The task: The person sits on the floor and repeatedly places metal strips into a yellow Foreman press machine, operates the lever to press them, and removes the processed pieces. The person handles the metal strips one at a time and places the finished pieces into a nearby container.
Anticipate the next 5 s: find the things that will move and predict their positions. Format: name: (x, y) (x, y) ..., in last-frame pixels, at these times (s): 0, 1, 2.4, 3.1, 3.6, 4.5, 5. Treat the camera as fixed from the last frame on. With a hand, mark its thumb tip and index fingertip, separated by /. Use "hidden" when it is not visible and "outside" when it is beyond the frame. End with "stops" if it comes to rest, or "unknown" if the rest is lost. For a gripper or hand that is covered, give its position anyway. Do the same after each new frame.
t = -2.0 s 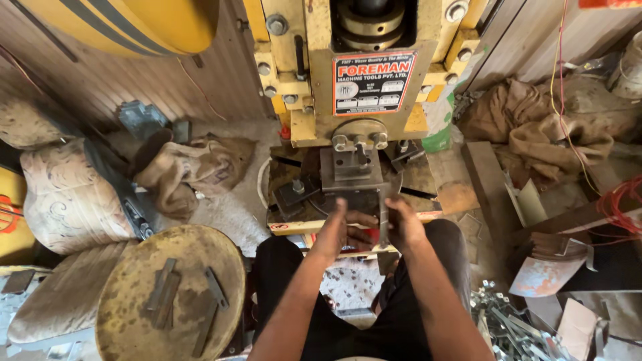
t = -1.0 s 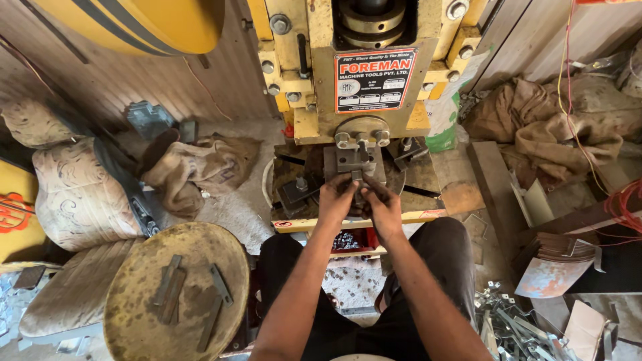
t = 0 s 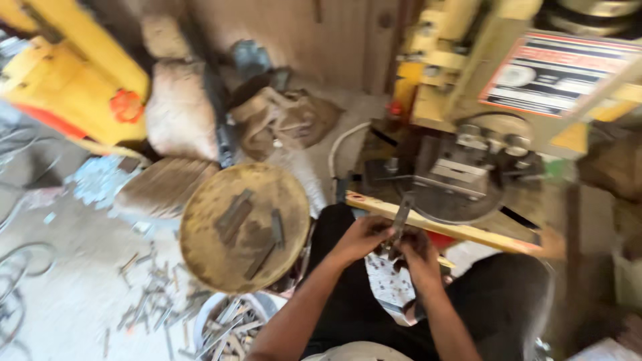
flat metal strip: (400, 221) (280, 234) stops
flat metal strip: (260, 261) (377, 218) (457, 197) (459, 198) (460, 220) (461, 195) (461, 197)
left hand: (391, 228)/(392, 228) (370, 210)/(383, 222) (455, 188)/(457, 185) (456, 188)/(457, 186) (429, 186)/(461, 217) (454, 187)/(455, 180) (455, 189)/(456, 184)
right hand: (400, 240)/(401, 231) (408, 243)/(405, 234) (464, 201)/(465, 189) (465, 201)/(463, 193) (480, 221)/(476, 216) (464, 201)/(468, 185) (466, 201)/(467, 187)

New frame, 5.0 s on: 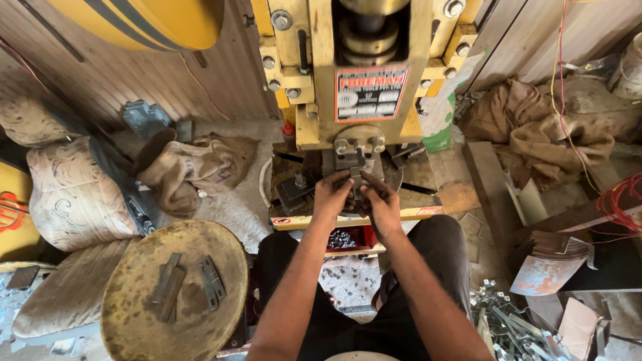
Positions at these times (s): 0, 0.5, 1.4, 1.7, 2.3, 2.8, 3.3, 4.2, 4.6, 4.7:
flat metal strip: (356, 187) (346, 194) (223, 284) stops
flat metal strip: (166, 278) (166, 278) (159, 278) (162, 278) (363, 208) (361, 204) (359, 195) (359, 190) (361, 187) (360, 193)
left hand: (353, 180)/(353, 174) (345, 201)/(342, 197) (174, 293)/(150, 289) (169, 284)/(167, 287) (358, 237)/(355, 217) (355, 218)/(355, 210) (354, 187)/(354, 182) (353, 182)/(356, 177) (330, 184)/(358, 192) (323, 185)/(361, 198)
right hand: (364, 188)/(361, 174) (357, 210)/(360, 196) (327, 262)/(322, 258) (335, 258)/(331, 255) (361, 234)/(355, 226) (366, 218)/(361, 219) (362, 204)/(364, 185) (362, 198)/(362, 182) (373, 202)/(373, 200) (385, 195)/(380, 192)

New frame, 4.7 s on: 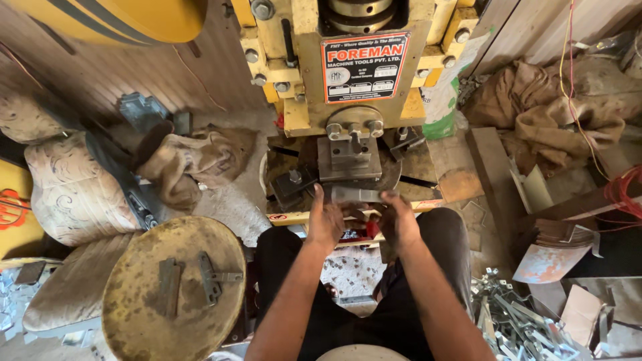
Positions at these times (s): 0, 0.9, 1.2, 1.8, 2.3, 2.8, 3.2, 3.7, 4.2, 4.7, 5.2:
flat metal strip: (357, 196) (355, 190) (355, 190) (355, 191) (357, 191) (329, 221) (205, 276) (187, 292) stops
rusty metal strip: (174, 291) (174, 291) (174, 291) (174, 291) (174, 291) (174, 291) (167, 301) (162, 308) (241, 242) (353, 207) (353, 191)
left hand: (321, 188)/(360, 200) (353, 186)/(352, 180) (353, 187)/(352, 180) (353, 186)/(353, 181) (354, 186)/(355, 181) (324, 237)/(323, 228) (218, 278)/(212, 272) (178, 302)/(178, 302) (265, 240)/(283, 237) (353, 210)/(357, 204) (356, 191)/(356, 187)
right hand: (383, 197)/(379, 194) (361, 196)/(360, 185) (362, 197)/(361, 185) (363, 197)/(361, 185) (365, 195)/(361, 185) (354, 230)/(349, 228) (335, 244)/(329, 244) (338, 247)/(332, 248) (335, 249)/(330, 245) (363, 228)/(364, 219) (365, 201)/(365, 192)

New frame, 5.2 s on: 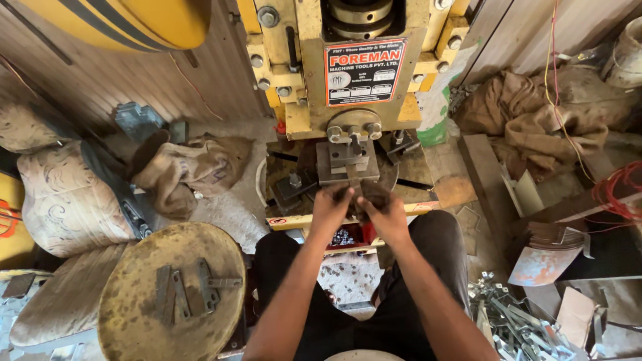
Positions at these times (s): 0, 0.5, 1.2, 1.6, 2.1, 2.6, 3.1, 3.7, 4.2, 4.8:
rusty metal strip: (353, 187) (354, 189) (352, 189) (354, 192) (362, 200) (352, 189) (352, 188) (353, 190) (361, 198) (319, 227)
left hand: (352, 191)/(352, 187) (350, 179)/(352, 178) (349, 178)/(352, 178) (351, 189)/(352, 187) (330, 201)/(358, 206) (349, 187)/(350, 185) (350, 181)/(349, 176) (349, 182)/(349, 177) (357, 187)/(352, 178) (315, 246)/(316, 246)
right hand: (360, 201)/(361, 192) (357, 190)/(358, 177) (357, 189)/(357, 178) (356, 200)/(358, 190) (366, 180)/(363, 183) (363, 184)/(359, 180) (361, 188)/(357, 175) (361, 189)/(357, 177) (368, 192)/(363, 191) (324, 258)/(320, 257)

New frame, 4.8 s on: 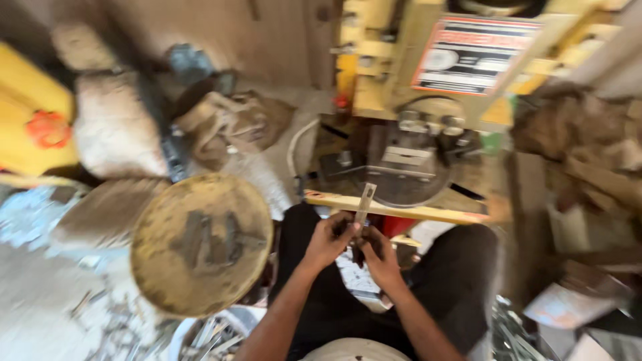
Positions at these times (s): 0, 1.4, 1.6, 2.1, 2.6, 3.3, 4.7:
rusty metal strip: (363, 209) (260, 232) stops
flat metal strip: (191, 235) (179, 242) (180, 244) (225, 214) (428, 196) (429, 180) (428, 191)
left hand: (357, 227)/(356, 227) (180, 247)/(179, 247) (181, 252)/(178, 252) (231, 218)/(232, 218) (412, 213)/(413, 200) (419, 172)/(419, 166) (402, 186)/(418, 193)
right hand: (361, 241)/(356, 238) (344, 256)/(339, 253) (343, 257)/(338, 253) (353, 250)/(348, 245) (416, 225)/(421, 210) (425, 188)/(430, 171) (430, 207)/(428, 204)

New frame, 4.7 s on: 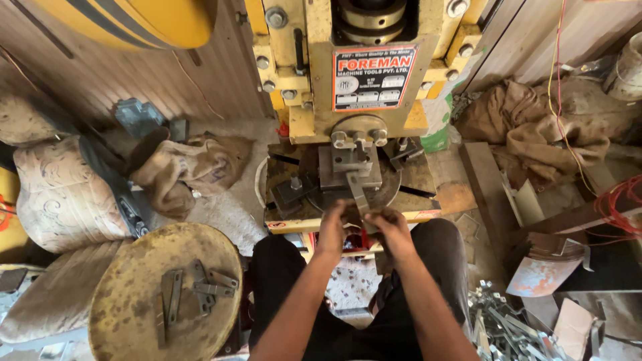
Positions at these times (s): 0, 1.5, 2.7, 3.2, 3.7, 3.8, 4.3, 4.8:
flat metal strip: (360, 200) (355, 188) (218, 260) (210, 279) stops
rusty metal strip: (160, 321) (160, 321) (160, 321) (150, 321) (324, 223) (351, 213) (361, 197) (357, 194)
left hand: (339, 200)/(356, 202) (352, 179)/(352, 175) (220, 260)/(218, 253) (168, 314)/(166, 310) (334, 236)/(342, 223) (357, 229)/(362, 216) (361, 215)/(360, 210) (353, 186)/(356, 184)
right hand: (371, 212)/(369, 210) (363, 191)/(359, 176) (329, 260)/(322, 257) (331, 257)/(325, 254) (353, 245)/(347, 239) (363, 235)/(359, 232) (366, 223)/(364, 222) (360, 201)/(360, 185)

